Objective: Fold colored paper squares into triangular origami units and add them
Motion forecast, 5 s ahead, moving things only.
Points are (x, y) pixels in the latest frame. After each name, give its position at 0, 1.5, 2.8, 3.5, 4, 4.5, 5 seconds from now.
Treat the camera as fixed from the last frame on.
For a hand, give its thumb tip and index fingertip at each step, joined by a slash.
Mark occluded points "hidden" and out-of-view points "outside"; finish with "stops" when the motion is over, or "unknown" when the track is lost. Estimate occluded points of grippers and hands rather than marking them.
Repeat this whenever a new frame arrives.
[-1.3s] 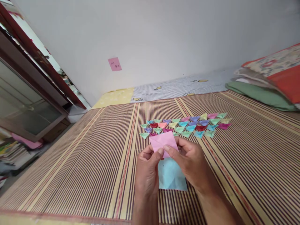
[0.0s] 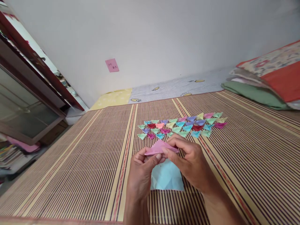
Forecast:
pink origami paper: (161, 148) (156, 145) (155, 148) stops
left hand: (164, 153)/(159, 151) (158, 148)/(158, 157) (155, 148)/(153, 147) (157, 147)/(157, 150) (156, 147)/(155, 150) (150, 146)/(150, 149) (152, 146)/(150, 150)
right hand: (164, 148)/(168, 158) (164, 145)/(165, 154) (160, 148)/(165, 156) (159, 149)/(165, 158) (159, 150)/(164, 158) (161, 147)/(162, 145) (168, 140)/(168, 140)

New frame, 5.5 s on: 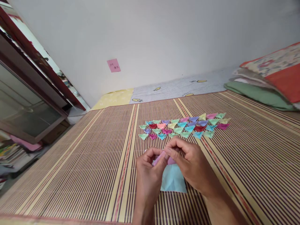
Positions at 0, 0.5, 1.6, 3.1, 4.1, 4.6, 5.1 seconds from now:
pink origami paper: (164, 158) (166, 150) (160, 151) (171, 163) (159, 153) (163, 151) (162, 153)
left hand: (169, 152)/(168, 158) (165, 149)/(167, 156) (167, 153)/(166, 157) (165, 157)/(162, 159) (160, 149)/(157, 150) (159, 148)/(159, 151) (158, 147)/(165, 151)
right hand: (166, 147)/(167, 156) (173, 140)/(171, 146) (162, 148)/(164, 152) (168, 154)/(173, 163) (165, 150)/(168, 158) (166, 151)/(163, 153) (165, 151)/(156, 151)

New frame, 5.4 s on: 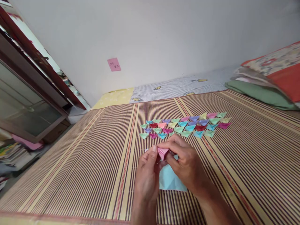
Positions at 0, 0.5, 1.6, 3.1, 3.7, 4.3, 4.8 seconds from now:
pink origami paper: (162, 153) (164, 156) (163, 153) (169, 147) (166, 153) (173, 184) hidden
left hand: (160, 146)/(164, 149) (164, 147)/(166, 152) (158, 146)/(161, 149) (167, 154)/(170, 148) (166, 146)/(171, 149) (164, 176)/(176, 178) unknown
right hand: (167, 149)/(155, 150) (164, 148)/(157, 148) (165, 148)/(161, 150) (174, 144)/(167, 141) (166, 147)/(158, 148) (184, 172)/(171, 163) unknown

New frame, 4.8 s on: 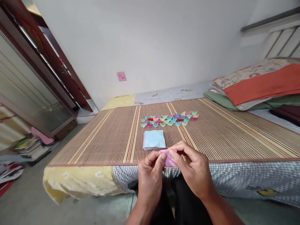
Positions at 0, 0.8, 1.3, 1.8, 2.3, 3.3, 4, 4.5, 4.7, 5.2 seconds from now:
pink origami paper: (169, 158) (177, 187) (176, 199) (176, 198) (178, 197) (176, 189) (173, 189) (169, 182) (169, 182) (175, 191)
left hand: (166, 152)/(170, 156) (169, 175)/(167, 177) (169, 180)/(165, 181) (168, 181)/(166, 183) (171, 178)/(170, 182) (190, 190)/(183, 201) (184, 186)/(180, 195) (166, 174)/(164, 186) (166, 172)/(167, 181) (173, 176)/(172, 190)
right hand: (171, 151)/(169, 155) (183, 177)/(179, 179) (181, 184)/(176, 188) (178, 181)/(175, 186) (177, 179)/(174, 189) (177, 172)/(178, 183) (173, 174)/(174, 186) (171, 172)/(172, 180) (172, 173)/(173, 183) (175, 177)/(170, 181)

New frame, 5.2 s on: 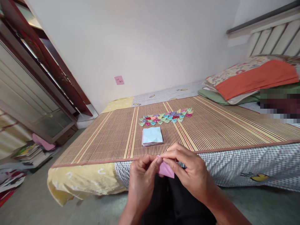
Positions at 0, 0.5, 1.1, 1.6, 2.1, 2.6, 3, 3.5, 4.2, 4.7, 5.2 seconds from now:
pink origami paper: (166, 167) (167, 167) (168, 164) (163, 159) (168, 160) (164, 159) (168, 159) (164, 156) (164, 157) (164, 154) (162, 155)
left hand: (163, 156)/(164, 168) (161, 156)/(162, 167) (162, 156)/(162, 168) (157, 152)/(157, 164) (161, 155)/(162, 163) (156, 154)/(158, 162) (161, 154)/(161, 162) (156, 152)/(157, 163) (157, 155)/(157, 164) (163, 157)/(167, 164) (158, 157)/(161, 163)
right hand: (166, 157)/(161, 160) (166, 157)/(166, 161) (167, 153)/(176, 169) (168, 156)/(178, 173) (171, 151)/(170, 162) (168, 155)/(170, 169) (171, 153)/(179, 167) (174, 153)/(176, 165) (168, 156)/(173, 168) (169, 151)/(173, 165) (170, 152)/(167, 148)

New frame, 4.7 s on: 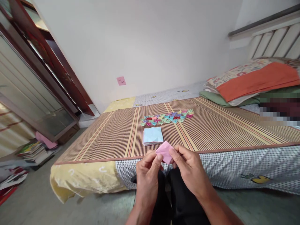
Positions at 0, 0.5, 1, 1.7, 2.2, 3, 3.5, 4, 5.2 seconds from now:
pink origami paper: (165, 152) (162, 152) (164, 157) (168, 164) (169, 168) (165, 167) (174, 169) (184, 167) (166, 166)
left hand: (163, 154)/(166, 162) (159, 154)/(162, 160) (159, 155)/(165, 156) (164, 157)/(166, 160) (166, 158)/(169, 161) (174, 164)/(169, 174) (181, 173)/(177, 178) (190, 175)/(186, 178) (165, 161)/(165, 174)
right hand: (169, 148)/(173, 162) (169, 149)/(167, 146) (172, 152)/(167, 155) (171, 156)/(165, 157) (168, 156)/(164, 160) (167, 156)/(168, 164) (174, 154)/(176, 164) (183, 152)/(185, 163) (168, 157)/(169, 167)

